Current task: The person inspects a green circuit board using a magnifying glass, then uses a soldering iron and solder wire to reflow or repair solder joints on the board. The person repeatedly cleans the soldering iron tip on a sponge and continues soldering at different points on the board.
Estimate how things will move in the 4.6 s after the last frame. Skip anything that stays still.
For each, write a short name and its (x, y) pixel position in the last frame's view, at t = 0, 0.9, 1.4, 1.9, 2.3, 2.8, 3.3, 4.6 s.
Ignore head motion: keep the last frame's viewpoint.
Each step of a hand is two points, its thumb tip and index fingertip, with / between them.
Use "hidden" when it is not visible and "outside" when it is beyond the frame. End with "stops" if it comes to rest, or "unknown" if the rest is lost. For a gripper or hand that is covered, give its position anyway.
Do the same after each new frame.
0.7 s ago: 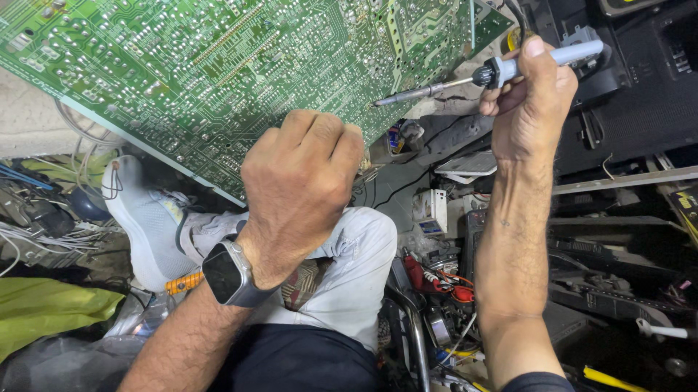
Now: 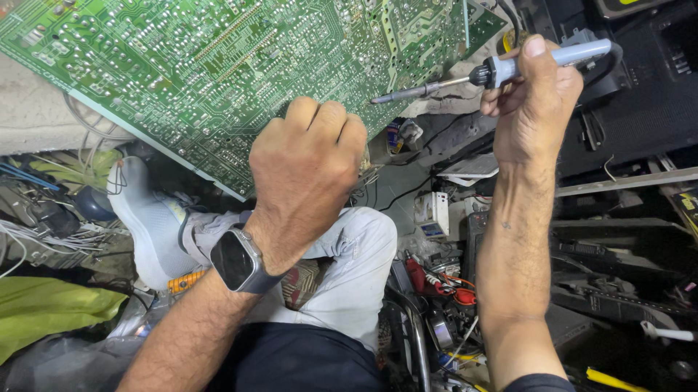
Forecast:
soldering iron with gray-blue handle: (491, 73) (509, 98) (497, 100) (486, 96) stops
right hand: (540, 42)/(511, 71) (578, 75)/(529, 99) (559, 80)/(520, 96) (546, 75)/(508, 91) (541, 75)/(508, 90) (534, 79)/(504, 86) (534, 80)/(504, 88) (547, 76)/(512, 91)

